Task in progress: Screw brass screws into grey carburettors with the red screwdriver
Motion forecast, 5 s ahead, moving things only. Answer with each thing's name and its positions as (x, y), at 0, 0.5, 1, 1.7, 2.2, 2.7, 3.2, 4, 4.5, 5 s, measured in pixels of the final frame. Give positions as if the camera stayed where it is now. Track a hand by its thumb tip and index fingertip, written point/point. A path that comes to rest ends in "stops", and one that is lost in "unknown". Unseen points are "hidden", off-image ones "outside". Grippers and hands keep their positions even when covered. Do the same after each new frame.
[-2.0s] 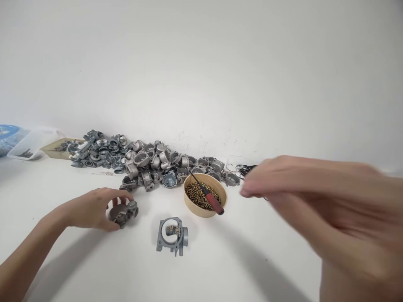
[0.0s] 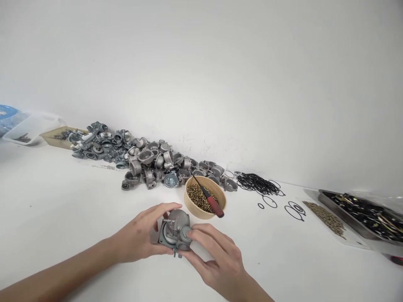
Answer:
red screwdriver: (210, 200) (210, 200) (210, 200) (216, 195) (214, 185) (222, 191) stops
left hand: (171, 251)/(180, 208) (171, 252)/(179, 202) (174, 254)/(184, 218) (169, 251)/(183, 224) (167, 242)/(181, 216) (168, 243)/(183, 214) (155, 238)/(182, 218) (161, 212)/(167, 213) (158, 230)/(161, 243) (161, 230)/(161, 241)
right hand: (187, 246)/(187, 236) (187, 248)/(186, 241) (183, 255)/(184, 246) (220, 198)/(216, 197) (213, 188)/(209, 187) (196, 198)/(200, 193) (204, 191)/(204, 195) (176, 207)/(165, 202) (197, 232)/(190, 237) (195, 227)/(189, 233)

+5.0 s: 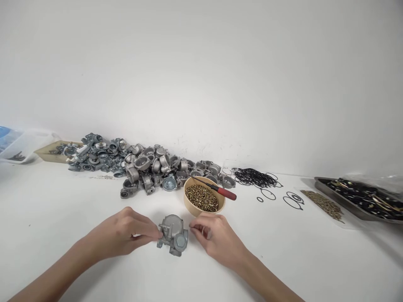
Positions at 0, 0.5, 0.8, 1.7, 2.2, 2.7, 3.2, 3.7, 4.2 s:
red screwdriver: (218, 190) (218, 190) (218, 190) (218, 190) (222, 183) (220, 205) (203, 204) (203, 205) (199, 208)
brass screw: (190, 227) (183, 219) (182, 218) (185, 236) (184, 237) (185, 239) (181, 235) stops
left hand: (160, 234)/(161, 245) (157, 234)/(166, 244) (157, 235)/(164, 240) (175, 253)/(176, 226) (173, 243)/(181, 223) (174, 246)/(180, 221) (172, 245)/(178, 222) (172, 243)/(179, 221) (173, 241)/(178, 222)
right hand: (195, 228)/(190, 235) (186, 219)/(184, 220) (185, 219)/(183, 222) (200, 225)/(193, 226) (230, 186)/(226, 184) (235, 185)/(226, 192) (216, 188)/(210, 198) (217, 189)/(210, 199) (209, 200)/(195, 193)

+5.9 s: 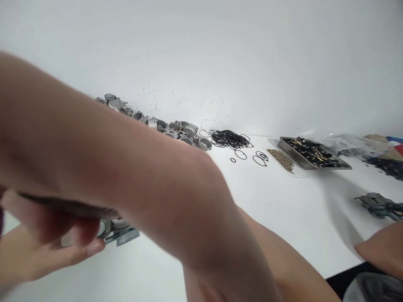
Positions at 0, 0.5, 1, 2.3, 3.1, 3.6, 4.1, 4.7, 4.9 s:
grey domed carburettor cover: hidden hidden (122, 215) (119, 206) (118, 207) (120, 206) (119, 207) (115, 208) (120, 204)
grey carburettor body: hidden hidden (128, 229) (120, 228) (120, 229) (122, 229) (121, 229) (119, 228) (116, 223)

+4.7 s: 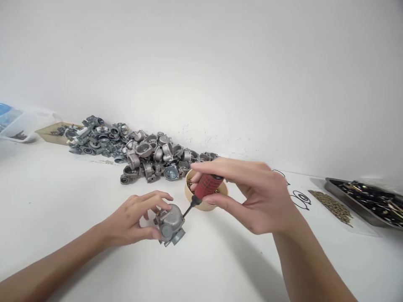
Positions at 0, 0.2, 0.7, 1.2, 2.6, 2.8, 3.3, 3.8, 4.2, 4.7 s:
grey carburettor body: (173, 235) (170, 231) (170, 225) (169, 226) (165, 226) stops
red screwdriver: (202, 191) (231, 183) (203, 199) (196, 198) (194, 193) (194, 196) (194, 196) (194, 197) (189, 196) (190, 199)
brass screw: hidden hidden (169, 228) (174, 226) (176, 226) (176, 225) stops
left hand: (163, 235)/(170, 212) (161, 212)/(164, 215) (167, 230)/(171, 214) (167, 231)/(169, 215) (170, 229)/(178, 206) (170, 230)/(179, 209) (169, 230)/(177, 210) (168, 228)/(176, 212) stops
right hand: (210, 191)/(195, 168) (230, 183)/(238, 147) (200, 204)/(195, 174) (192, 201)/(184, 181) (188, 196)/(183, 177) (194, 195)/(178, 175) (189, 197)/(180, 184) (195, 196)/(177, 177) (188, 198)/(176, 182) (189, 199)/(176, 184)

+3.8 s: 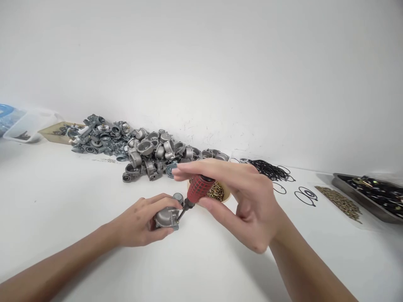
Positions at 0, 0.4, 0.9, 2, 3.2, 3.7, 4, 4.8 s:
left hand: (170, 226)/(178, 210) (169, 225)/(177, 209) (168, 225)/(177, 209) (170, 227)/(178, 209) (168, 227)/(176, 197) stops
right hand: (196, 193)/(177, 173) (189, 196)/(176, 179) (190, 196)/(175, 180) (195, 201)/(173, 186) (202, 191)/(181, 169) (197, 186)/(181, 173) (192, 191)/(183, 180) (187, 193)/(176, 175)

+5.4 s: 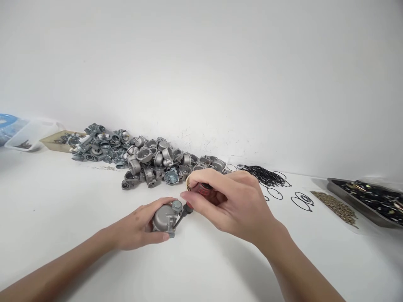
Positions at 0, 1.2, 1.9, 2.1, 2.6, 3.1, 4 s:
grey carburettor body: (163, 227) (162, 227) (163, 226) (163, 227) (162, 226) (160, 219) (157, 224)
red screwdriver: (196, 198) (188, 199) (184, 198) (189, 199) (193, 198) (217, 207) (219, 217)
left hand: (169, 235)/(176, 201) (169, 234)/(177, 201) (170, 232)/(176, 203) (170, 233)/(177, 201) (172, 233)/(177, 203) (173, 232)/(175, 210) (168, 232)/(169, 210)
right hand: (184, 190)/(191, 192) (193, 192)/(177, 181) (197, 192)/(172, 185) (189, 185)/(182, 188) (187, 190)/(180, 179) (223, 195)/(224, 200) (224, 211)/(216, 207)

